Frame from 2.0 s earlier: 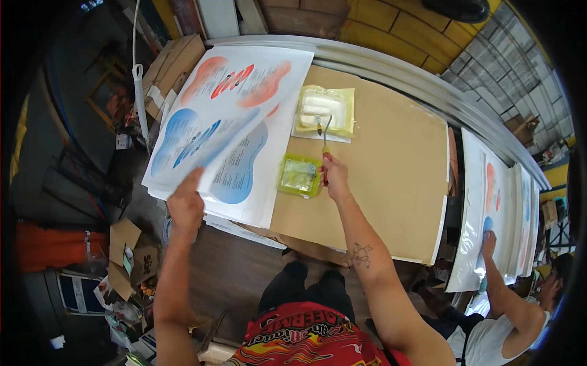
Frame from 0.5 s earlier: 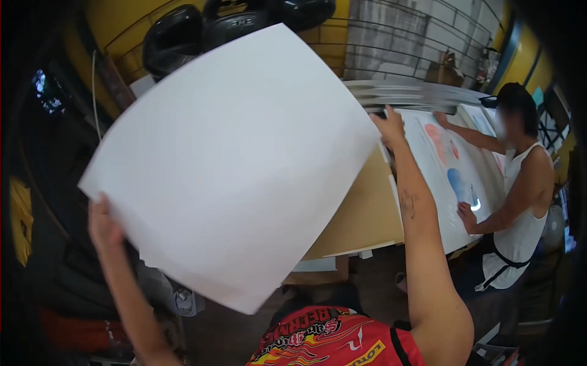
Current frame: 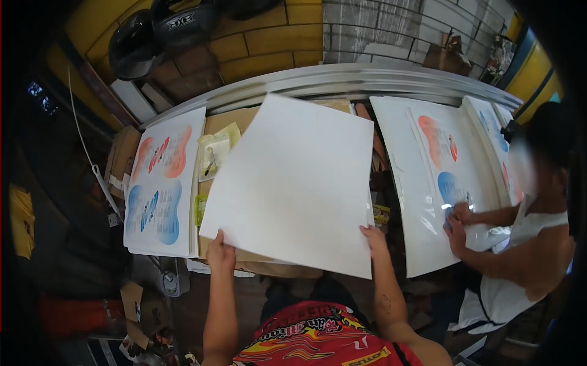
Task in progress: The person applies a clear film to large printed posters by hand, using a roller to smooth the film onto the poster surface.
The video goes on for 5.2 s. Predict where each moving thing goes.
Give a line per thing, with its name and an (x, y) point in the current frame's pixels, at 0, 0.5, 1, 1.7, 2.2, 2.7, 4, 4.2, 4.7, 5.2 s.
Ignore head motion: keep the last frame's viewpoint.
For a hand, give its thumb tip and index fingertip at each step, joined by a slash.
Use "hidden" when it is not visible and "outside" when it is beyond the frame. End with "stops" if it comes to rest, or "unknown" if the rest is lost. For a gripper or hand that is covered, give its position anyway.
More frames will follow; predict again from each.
large printed poster with white back: (298, 183) (308, 187) (301, 181) (302, 190) (303, 197) (305, 189) (311, 187) (307, 185) (305, 182) (303, 179)
left hand: (219, 229)/(219, 223) (300, 270)/(295, 265) (296, 270)/(289, 271) (295, 272)/(291, 274) (296, 269)/(292, 271) (284, 263)/(288, 266) (247, 255)/(250, 253) (244, 254)/(246, 252) (243, 250)/(243, 252) (242, 258)/(232, 247)
right hand: (359, 226)/(356, 223) (322, 205)/(329, 173) (291, 230)/(292, 203) (299, 134)/(310, 115) (300, 139)/(308, 122) (310, 289)/(316, 256) (379, 248)/(382, 246) (371, 247)/(375, 241) (367, 244)/(376, 237) (230, 211)/(238, 196)

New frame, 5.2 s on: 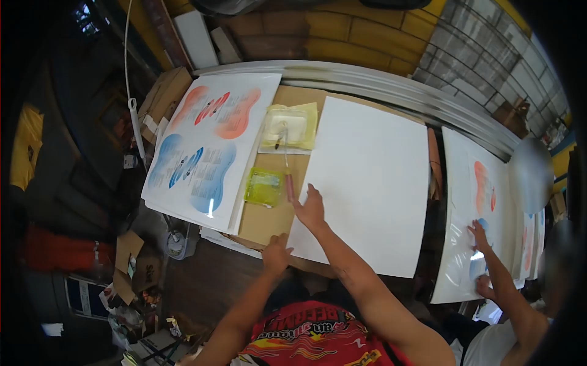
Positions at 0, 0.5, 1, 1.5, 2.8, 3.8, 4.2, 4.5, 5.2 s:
small paint roller: (286, 160) (287, 149) (298, 150) (297, 147) (306, 150) (432, 129) (443, 129) (442, 129) (409, 114)
left hand: (293, 250)/(285, 235) (289, 256)/(288, 238) (281, 215)/(275, 209) (279, 141)/(282, 145) (270, 135)/(274, 139) (340, 188)/(328, 170) (343, 184)/(332, 169) (344, 184)/(332, 169) unknown
right hand: (296, 197)/(309, 184) (290, 176)/(294, 171) (299, 176)/(302, 172) (297, 173)/(301, 169) (303, 171)/(308, 168) (447, 150)/(445, 147) (462, 134)/(461, 132) (464, 132)/(462, 131) (431, 113)/(429, 110)

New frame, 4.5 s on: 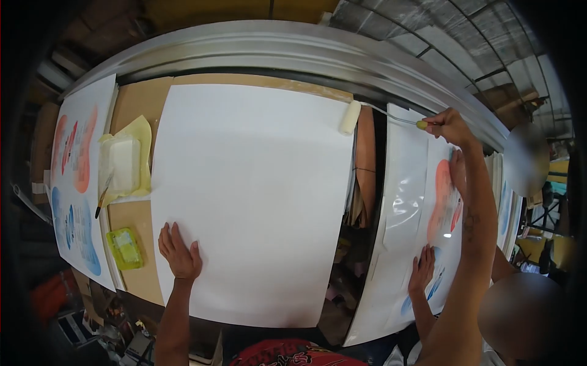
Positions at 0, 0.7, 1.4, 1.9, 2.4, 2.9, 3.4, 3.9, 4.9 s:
small paint roller: (385, 113) (316, 88) (397, 124) (362, 197) (349, 220) (308, 347) (333, 347) (292, 339) (297, 359)
right hand: (429, 128)/(425, 122) (362, 90)/(358, 81) (435, 139)/(433, 134) (369, 240)/(376, 225) (350, 258)/(359, 242) outside/(308, 365) (364, 365)/(361, 357) (326, 351)/(319, 344) outside

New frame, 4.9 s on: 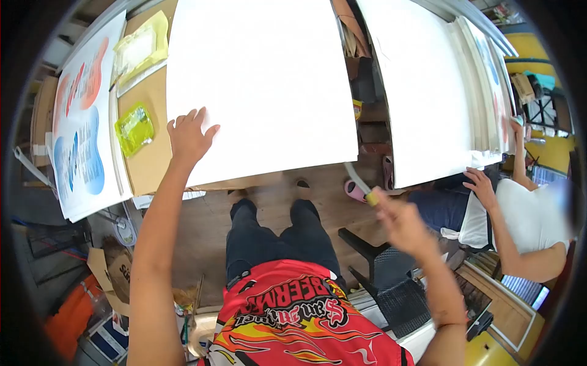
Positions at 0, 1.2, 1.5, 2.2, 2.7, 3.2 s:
small paint roller: (353, 174) (292, 57) (300, 126) (332, 89) (331, 22) outside
right hand: (383, 215)/(376, 194) (306, 100)/(308, 74) (301, 180)/(308, 158) (341, 138)/(345, 113) (354, 45)/(351, 37) (333, 14)/(329, 6)

